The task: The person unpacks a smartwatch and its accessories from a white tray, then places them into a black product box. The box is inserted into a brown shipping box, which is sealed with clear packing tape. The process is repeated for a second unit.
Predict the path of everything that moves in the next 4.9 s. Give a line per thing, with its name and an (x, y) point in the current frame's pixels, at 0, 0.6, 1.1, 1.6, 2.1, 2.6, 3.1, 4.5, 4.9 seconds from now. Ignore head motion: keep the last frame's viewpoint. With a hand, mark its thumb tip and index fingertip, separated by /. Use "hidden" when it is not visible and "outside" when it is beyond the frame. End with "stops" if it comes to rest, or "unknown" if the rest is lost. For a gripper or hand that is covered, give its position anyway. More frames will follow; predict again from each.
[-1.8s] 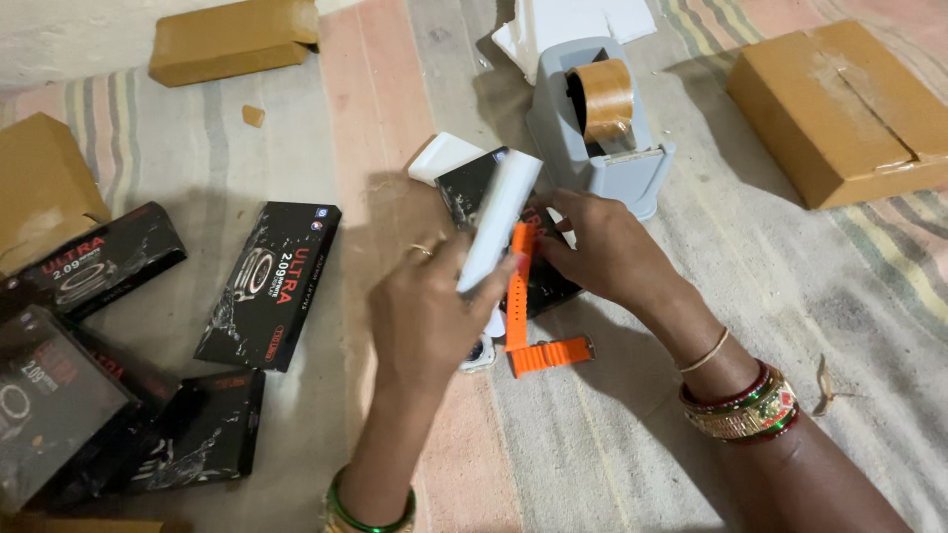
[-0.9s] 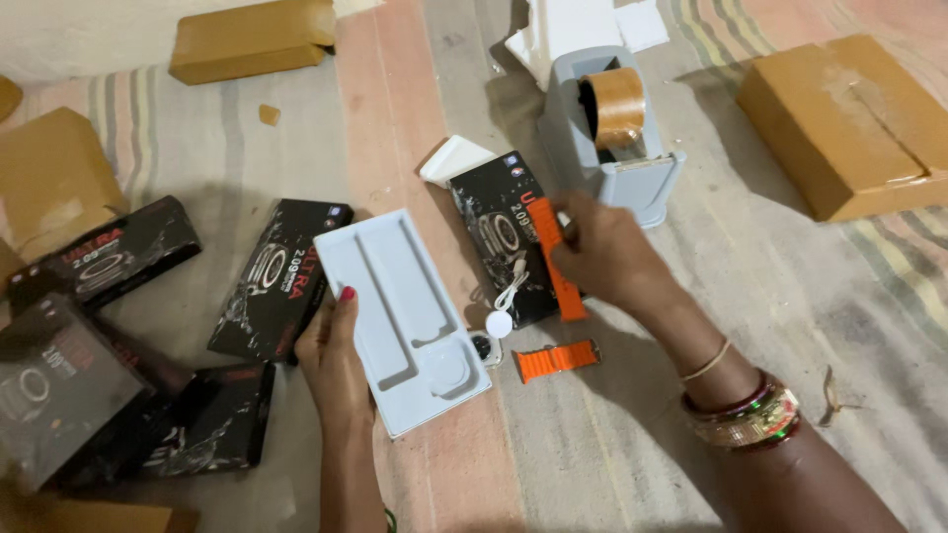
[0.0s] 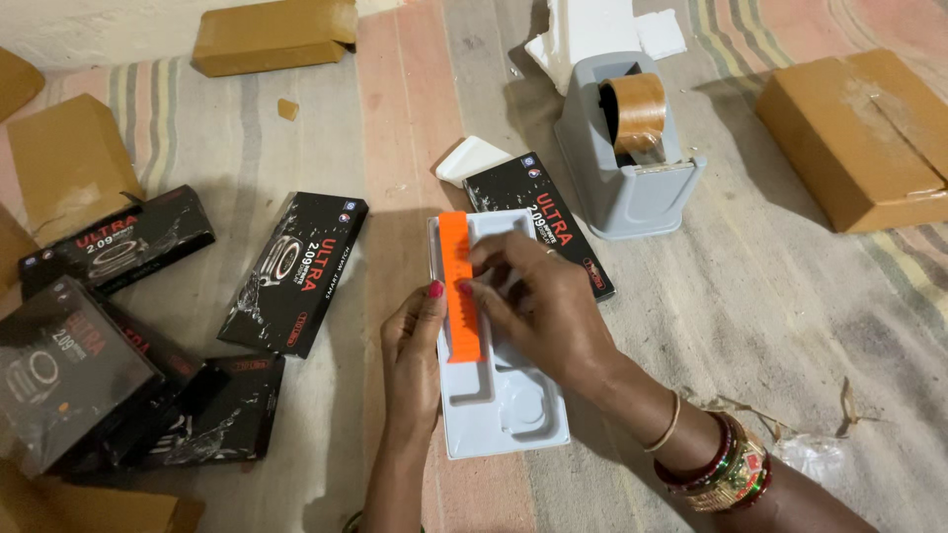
white plastic tray: (501, 338) (394, 320) (482, 336) (421, 319) (393, 325) (451, 336) (384, 318) (426, 324) (413, 292)
long orange watch strap: (459, 287) (363, 305) (450, 311) (389, 308) (360, 313) (419, 316) (353, 311) (394, 310) (391, 296)
short orange watch strap with buckle: (556, 364) (547, 368) (478, 285) (397, 325) (368, 329) (422, 336) (361, 325) (399, 326) (405, 307)
white charging cable with puck: (521, 310) (521, 310) (521, 310) (521, 310) (498, 317) (469, 293) (408, 291) (450, 301) (432, 266)
smartwatch body: (495, 348) (495, 348) (495, 348) (495, 348) (495, 348) (495, 348) (495, 348) (555, 226) (509, 270)
left hand: (435, 293)/(461, 295) (329, 298)/(355, 295) (421, 297)/(443, 296) (357, 298)/(376, 288) (327, 300)/(353, 294) (387, 299)/(406, 301) (311, 298)/(340, 292) (361, 291)/(388, 295) (368, 293)/(383, 289)
right hand: (471, 290)/(481, 264) (569, 387)/(566, 347) (484, 281)/(490, 253) (506, 269)/(500, 253) (494, 320)/(490, 311) (467, 306)/(469, 295) (506, 300)/(506, 302) (562, 205)/(543, 210) (517, 265)/(529, 247)

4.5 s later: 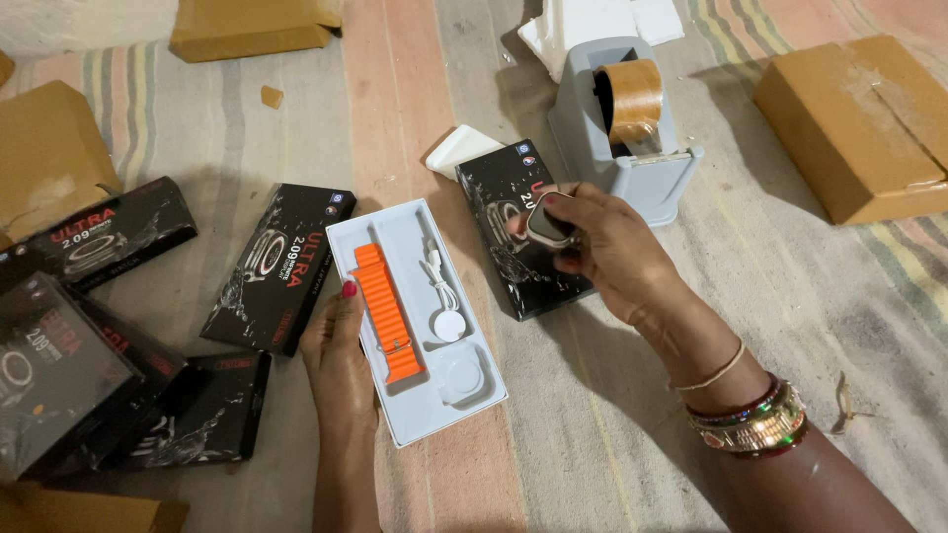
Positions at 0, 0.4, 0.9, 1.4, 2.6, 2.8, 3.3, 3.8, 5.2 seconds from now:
white plastic tray: (418, 321) (404, 289) (398, 285) (404, 290) hidden hidden hidden hidden hidden
short orange watch strap with buckle: (390, 324) (395, 304) (393, 303) (394, 307) hidden hidden hidden hidden hidden
white charging cable with puck: (441, 299) (423, 262) (423, 258) (427, 268) hidden hidden hidden hidden hidden
smartwatch body: (550, 221) (502, 267) (477, 299) (478, 314) hidden hidden hidden hidden hidden
black ULTRA smartwatch box: (518, 230) (518, 230) (518, 230) (518, 230) (412, 291) (403, 315) (446, 292) (479, 310) (596, 191)
flat brown shipping box: (255, 27) (255, 27) (255, 27) (255, 27) (255, 27) (255, 27) (255, 27) (153, 6) (503, 298)
left hand: (350, 288)/(378, 292) (357, 291)/(373, 286) (347, 289)/(367, 280) (350, 289)/(369, 282) (365, 291)/(395, 293) (351, 282)/(346, 275) (350, 258)/(319, 262) (277, 47)/(249, 20) (487, 355)/(441, 222)
right hand: (557, 199)/(538, 205) (511, 261)/(523, 243) (480, 290)/(487, 267) (482, 310)/(485, 293) (455, 374)/(442, 272) (477, 399)/(434, 297) (472, 275)/(466, 265) (500, 318)/(493, 299) (586, 166)/(563, 151)

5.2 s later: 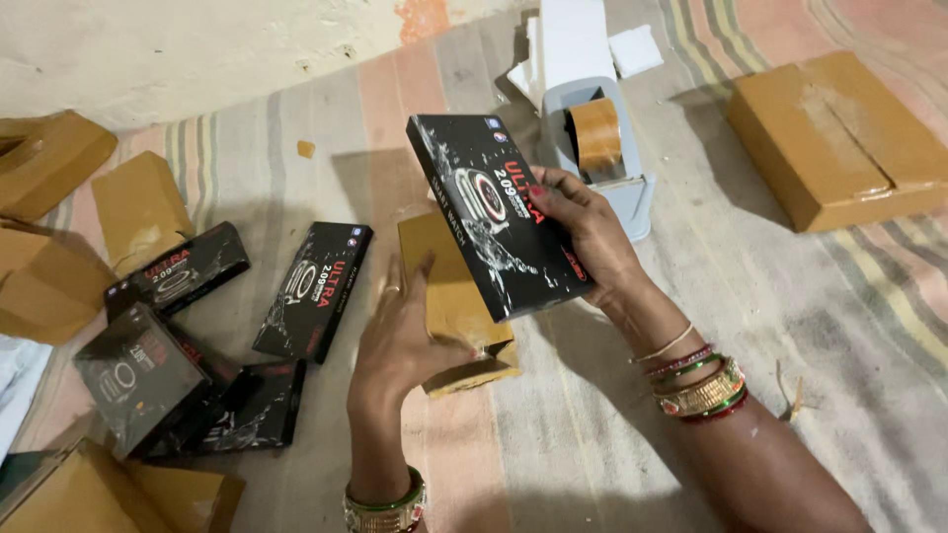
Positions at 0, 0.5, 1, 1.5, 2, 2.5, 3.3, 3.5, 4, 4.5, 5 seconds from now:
black ULTRA smartwatch box: (501, 215) (481, 287) (598, 199) (597, 187) (582, 258) (603, 280) (611, 297) (611, 310) (601, 360) (542, 352) (501, 344)
flat brown shipping box: (456, 303) (472, 213) (506, 248) (431, 317) (436, 323) (426, 330) (422, 339) (418, 338) (398, 343) stops
left hand: (470, 355)/(425, 242) (498, 283)/(482, 272) (528, 264)/(520, 222) (462, 255)/(428, 270) (512, 294)/(493, 276) (497, 289)/(484, 281) (493, 283)/(482, 288) (494, 280)/(483, 285) (497, 285)/(487, 290) (504, 280)/(495, 291) (504, 279)/(494, 293)
right hand: (534, 188)/(519, 176) (524, 263)/(494, 249) (639, 195)/(606, 163) (645, 184)/(619, 148) (630, 257)/(617, 221) (642, 261)/(631, 233) (638, 274)/(636, 251) (639, 285)/(642, 269) (613, 322)/(612, 305) (569, 301)/(582, 271) (538, 333)/(533, 310)

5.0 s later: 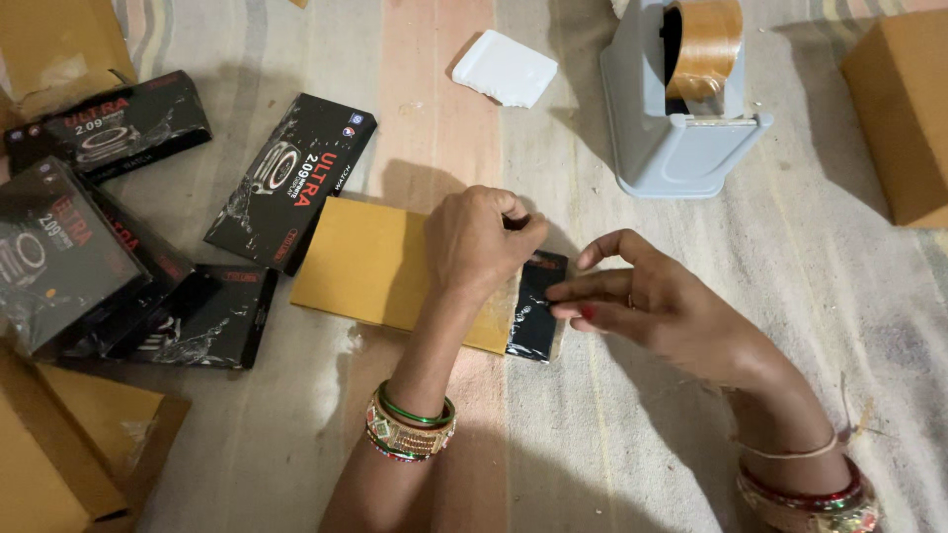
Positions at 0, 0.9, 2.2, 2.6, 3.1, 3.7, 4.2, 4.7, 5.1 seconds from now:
black ULTRA smartwatch box: (538, 306) (535, 257) (605, 184) (604, 175) (563, 184) (604, 197) (607, 189) (556, 204) (575, 212)
flat brown shipping box: (404, 274) (404, 273) (542, 287) (543, 296) (511, 303) (563, 306) (562, 301) (496, 299) (506, 302)
left hand: (539, 219)/(522, 235) (520, 161)/(505, 185) (536, 172)/(496, 217) (538, 166)/(510, 213) (515, 158)/(495, 138) (568, 169)/(545, 138) (570, 155)/(548, 120) (514, 153)/(507, 140) (530, 167)/(522, 159)
right hand: (586, 300)/(579, 269) (530, 319)/(542, 254) (661, 214)/(649, 186) (673, 209)/(662, 191) (594, 259)/(591, 192) (658, 223)/(640, 219) (668, 213)/(662, 183) (564, 263)/(568, 229) (577, 270)/(615, 169)

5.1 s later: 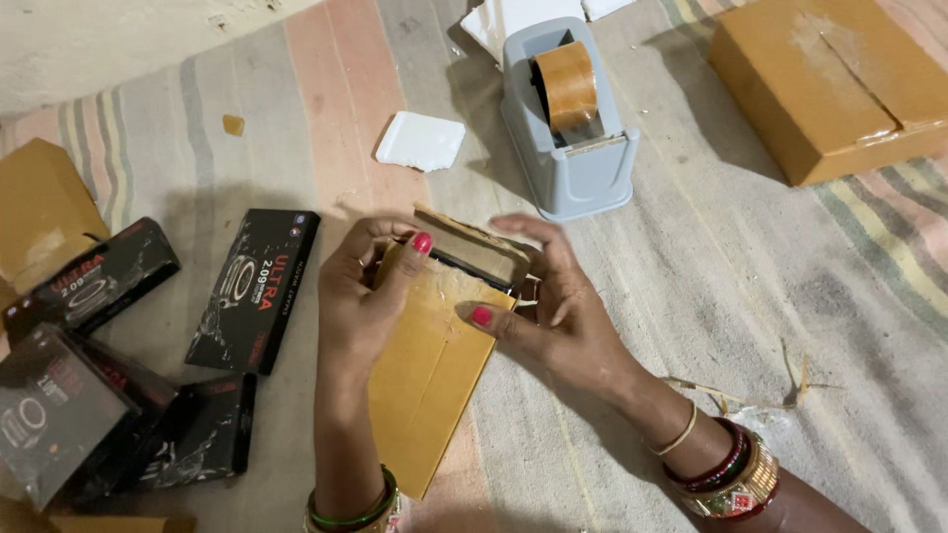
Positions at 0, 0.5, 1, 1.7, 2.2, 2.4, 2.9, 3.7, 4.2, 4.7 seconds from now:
flat brown shipping box: (430, 363) (403, 380) (397, 384) (395, 384) (412, 375) (408, 368) (408, 368) (406, 373) (402, 379) (401, 381)
strip of clear tape: hidden hidden hidden hidden hidden hidden (592, 125) (613, 200) (454, 274) (455, 290)
left hand: (426, 243)/(421, 236) (399, 236)/(393, 232) (407, 250)/(411, 209) (435, 259)/(413, 253) (463, 260)/(444, 247) (460, 257)/(437, 252) (464, 260)/(439, 254) (449, 248)/(437, 251) (421, 236)/(433, 256) (428, 244)/(428, 266)
right hand: (479, 321)/(488, 231) (518, 269)/(486, 265) (498, 290)/(480, 254) (476, 324)/(466, 275) (577, 137)/(596, 131) (572, 128)/(621, 136) (625, 127)/(622, 128) (630, 195)/(636, 193) (483, 270)/(478, 269) (489, 282)/(546, 181)

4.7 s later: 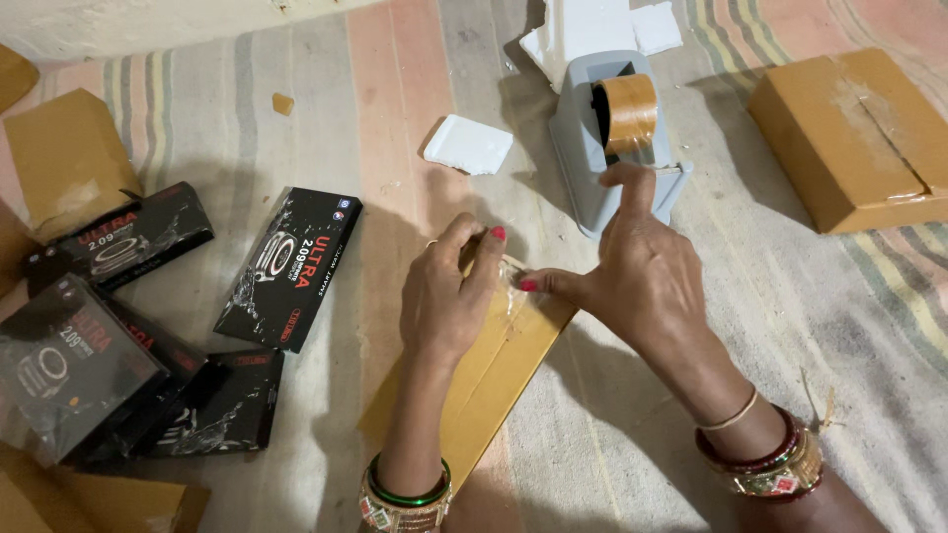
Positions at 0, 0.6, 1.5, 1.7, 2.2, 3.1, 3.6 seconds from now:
flat brown shipping box: (471, 364) (466, 362) (476, 384) (485, 326) (507, 306) (499, 304) (499, 304)
strip of clear tape: (511, 284) (499, 267) (508, 289) (537, 243) hidden hidden hidden
left hand: (495, 236)/(486, 258) (464, 229)/(483, 248) (476, 367)/(460, 329) (477, 334)/(451, 300) (467, 245)/(433, 212) (451, 263)/(423, 250) (462, 285)/(365, 274)
right hand: (546, 280)/(614, 189) (507, 283)/(499, 225) (519, 284)/(506, 267) (557, 235)/(543, 220) (548, 239)/(550, 193) (468, 332)/(466, 265) (526, 273)/(559, 215)

